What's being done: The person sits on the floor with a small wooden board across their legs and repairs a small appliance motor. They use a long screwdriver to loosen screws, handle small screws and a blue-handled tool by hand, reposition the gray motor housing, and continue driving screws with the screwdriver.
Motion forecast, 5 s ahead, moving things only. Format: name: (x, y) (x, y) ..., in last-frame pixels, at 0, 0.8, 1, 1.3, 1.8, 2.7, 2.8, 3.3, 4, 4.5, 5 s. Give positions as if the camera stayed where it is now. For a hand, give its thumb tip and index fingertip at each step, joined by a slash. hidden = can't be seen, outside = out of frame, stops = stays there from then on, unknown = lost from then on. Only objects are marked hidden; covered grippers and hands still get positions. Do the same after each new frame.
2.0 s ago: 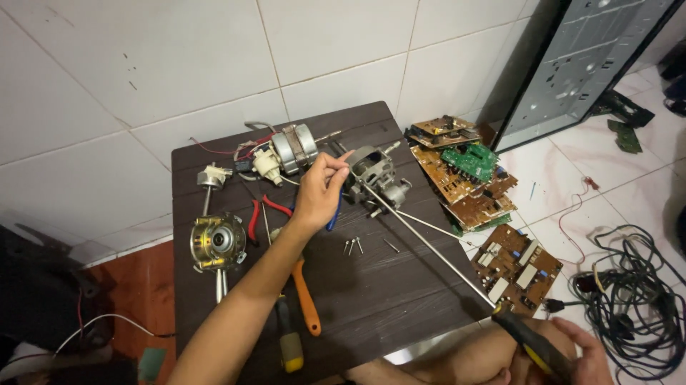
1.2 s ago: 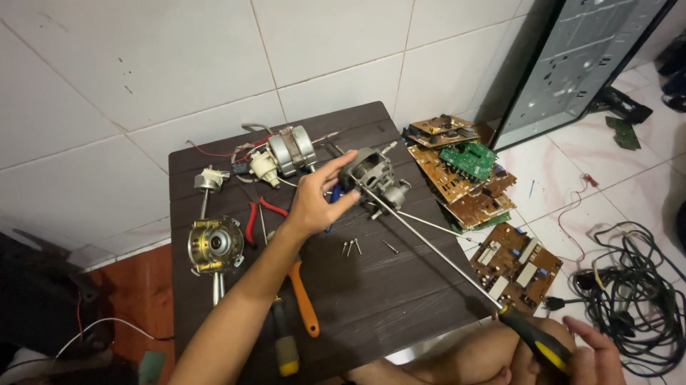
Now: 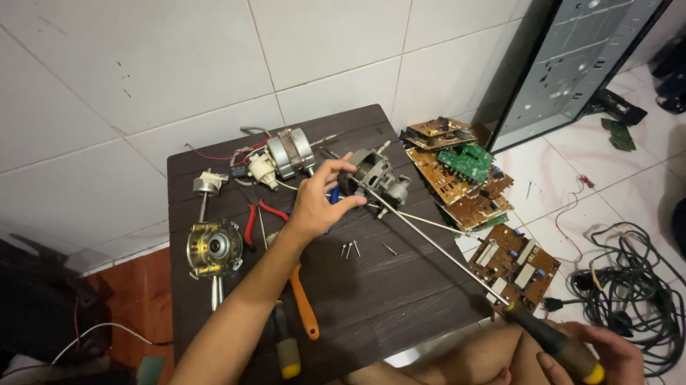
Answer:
left hand: (364, 202)/(352, 171) (365, 202)/(356, 174) (364, 201)/(354, 170) (365, 201)/(353, 170) (348, 184)/(355, 172) (349, 183)/(352, 173) (349, 181)/(353, 171) (347, 183)/(351, 177) (350, 181)/(352, 169) (351, 183)/(352, 171) (353, 186)/(356, 172)
right hand: (556, 345)/(590, 326) (556, 343)/(583, 332) (573, 338)/(561, 323) (553, 341)/(587, 323) (575, 331)/(573, 318) (594, 341)/(586, 320) (592, 334)/(569, 320) (563, 339)/(566, 330) (544, 351)/(576, 332) (530, 349)/(554, 329) (547, 345)/(577, 327)

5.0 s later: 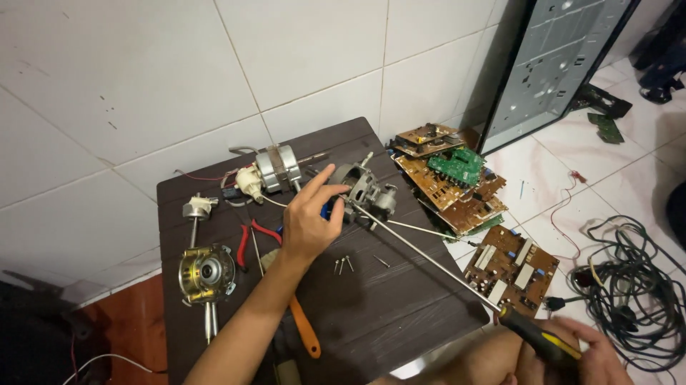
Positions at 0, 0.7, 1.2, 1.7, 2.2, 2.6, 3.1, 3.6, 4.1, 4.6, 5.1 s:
long screwdriver with black and yellow handle: (472, 291) (478, 278) (495, 281) (488, 279) (497, 274) (499, 275) (502, 268) (489, 278) (424, 273) (386, 255) (386, 255)
long silver screw: hidden hidden hidden hidden hidden hidden (353, 200) (355, 201) (362, 206) (364, 204) (370, 221)
right hand: (547, 348)/(576, 328) (580, 332)/(575, 324) (580, 336)/(619, 316) (591, 314)/(585, 309) (580, 320)/(623, 305) (594, 323)/(608, 309) (596, 318)/(612, 315) (569, 317)/(574, 309) (461, 302)/(478, 285) (383, 231)/(389, 211) (389, 220)/(393, 216)

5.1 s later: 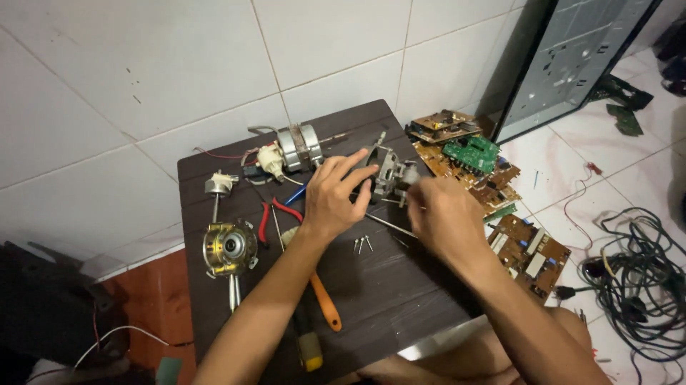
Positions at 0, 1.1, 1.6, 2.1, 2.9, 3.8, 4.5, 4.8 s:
long screwdriver with black and yellow handle: (405, 232) (465, 279) (506, 285) (474, 279) (476, 271) (499, 271) (491, 272) (504, 270)
long silver screw: (392, 201) (386, 261) stops
left hand: (367, 183)/(373, 169) (398, 187)/(380, 140) (411, 186)/(386, 132) (408, 181)/(388, 143) (412, 185)/(394, 149) stops
right hand: (411, 201)/(416, 196) (511, 324)/(523, 301) (543, 359)/(551, 339) (505, 340)/(508, 321) (541, 340)/(516, 324) (547, 339)/(594, 313) (562, 341)/(587, 316) (565, 335)/(604, 313)

